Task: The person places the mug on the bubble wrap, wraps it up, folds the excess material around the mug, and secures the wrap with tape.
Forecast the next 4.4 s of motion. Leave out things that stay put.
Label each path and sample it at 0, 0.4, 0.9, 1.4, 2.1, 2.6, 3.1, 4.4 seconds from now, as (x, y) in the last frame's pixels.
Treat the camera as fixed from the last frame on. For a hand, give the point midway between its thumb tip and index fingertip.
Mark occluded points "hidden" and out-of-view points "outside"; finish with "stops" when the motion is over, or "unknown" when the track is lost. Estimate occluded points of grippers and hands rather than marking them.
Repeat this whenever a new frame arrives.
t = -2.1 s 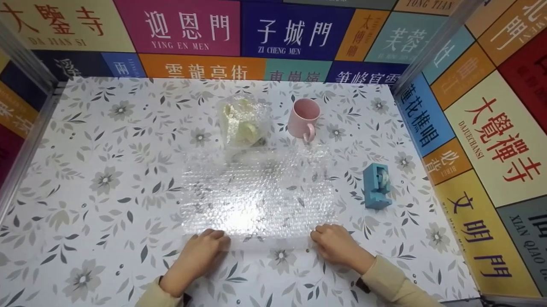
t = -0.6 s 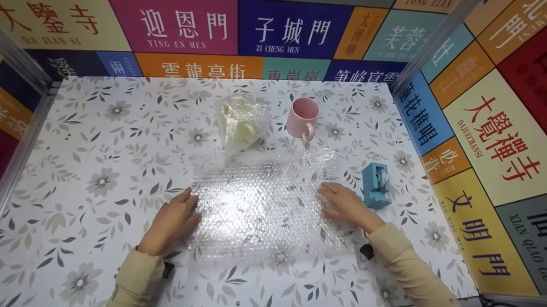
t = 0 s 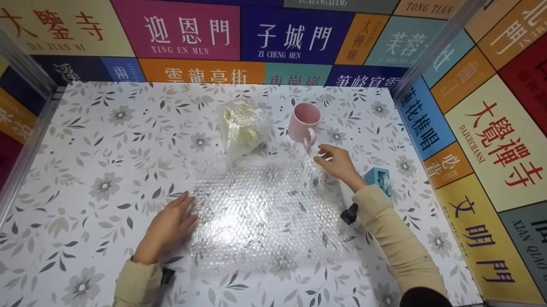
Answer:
pink mug: (304, 123) (303, 123) (304, 123) (303, 123) (303, 129) (286, 169) (277, 186) (274, 195)
left hand: (201, 202) (193, 199) (189, 192) (195, 192) (195, 195) (194, 196) (194, 196) (198, 233)
right hand: (322, 149) (317, 134) (314, 132) (314, 132) (320, 142) (311, 179) (302, 196) (298, 206)

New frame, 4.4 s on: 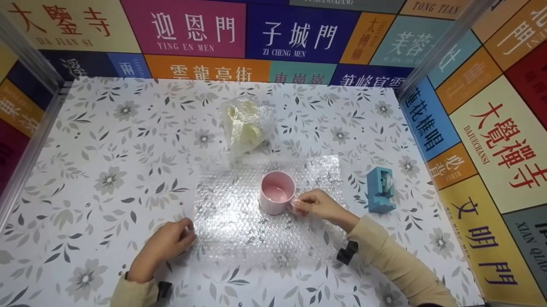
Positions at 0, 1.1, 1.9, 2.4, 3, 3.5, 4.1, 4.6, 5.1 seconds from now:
clear bubble wrap sheet: (269, 214) (270, 215) (280, 209) (286, 206) stops
left hand: (201, 228) (209, 255) (237, 209) (274, 182) (285, 181) (283, 199) stops

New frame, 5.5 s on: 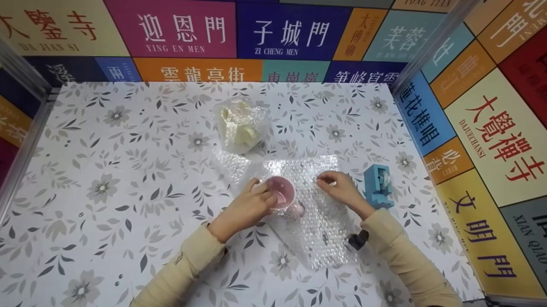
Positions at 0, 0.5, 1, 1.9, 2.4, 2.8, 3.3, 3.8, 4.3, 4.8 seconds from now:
right hand: (322, 177) (339, 159) (336, 163) (312, 174) (299, 183) (293, 188) (287, 190) (293, 188) (295, 182) (294, 183)

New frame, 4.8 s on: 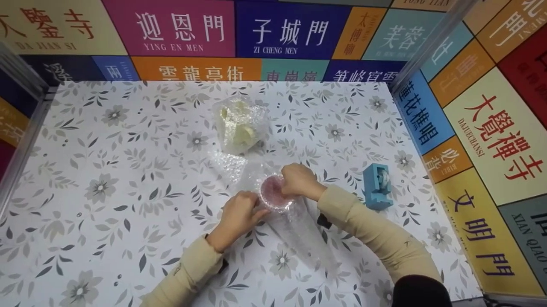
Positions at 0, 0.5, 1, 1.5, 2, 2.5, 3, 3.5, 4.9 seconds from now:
left hand: (268, 206) (252, 204) (235, 186) (253, 186) (258, 189) (261, 191) (262, 185) (260, 173) (262, 175)
right hand: (293, 183) (292, 179) (290, 175) (289, 175) (289, 176) (288, 176) (288, 175) (286, 177) (319, 213)

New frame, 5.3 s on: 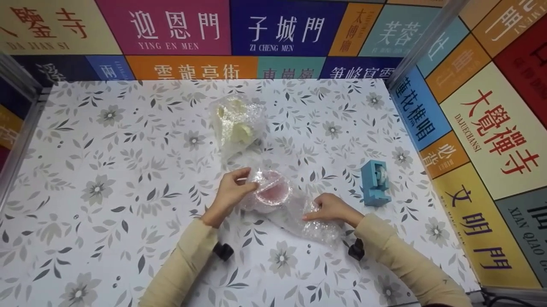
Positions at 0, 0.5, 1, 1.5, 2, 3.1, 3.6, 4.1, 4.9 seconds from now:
pink mug: (272, 189) (271, 189) (272, 188) (273, 188) (275, 183) (278, 184) stops
clear bubble wrap sheet: (286, 204) (287, 204) (287, 200) (294, 197) (291, 186) (285, 187) stops
left hand: (260, 174) (261, 174) (261, 174) (261, 175) (261, 178) (266, 177) (268, 176) stops
right hand: (317, 212) (315, 211) (318, 197) (350, 187) (326, 186) (313, 184) (318, 178) (302, 182) (297, 167)

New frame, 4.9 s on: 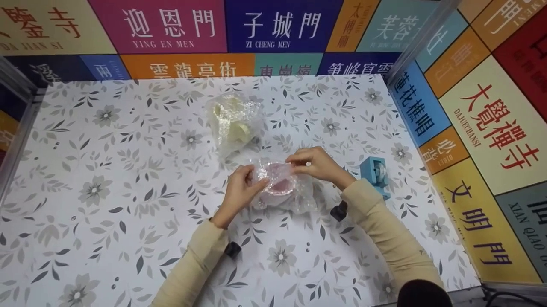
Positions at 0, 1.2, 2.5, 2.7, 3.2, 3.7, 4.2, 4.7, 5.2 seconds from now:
pink mug: (279, 182) (274, 184) (276, 192) (275, 192) (273, 192) (272, 192) (273, 192) (274, 189) (273, 179)
clear bubble wrap sheet: (282, 188) (279, 193) (275, 199) (274, 199) (270, 198) (269, 199) (270, 197) (271, 195) (271, 185)
left hand: (269, 172) (266, 174) (275, 186) (273, 186) (271, 184) (274, 186) (273, 186) (274, 182) (274, 172)
right hand: (295, 165) (292, 180) (282, 191) (281, 191) (279, 191) (278, 193) (356, 184) (392, 186) (388, 185)

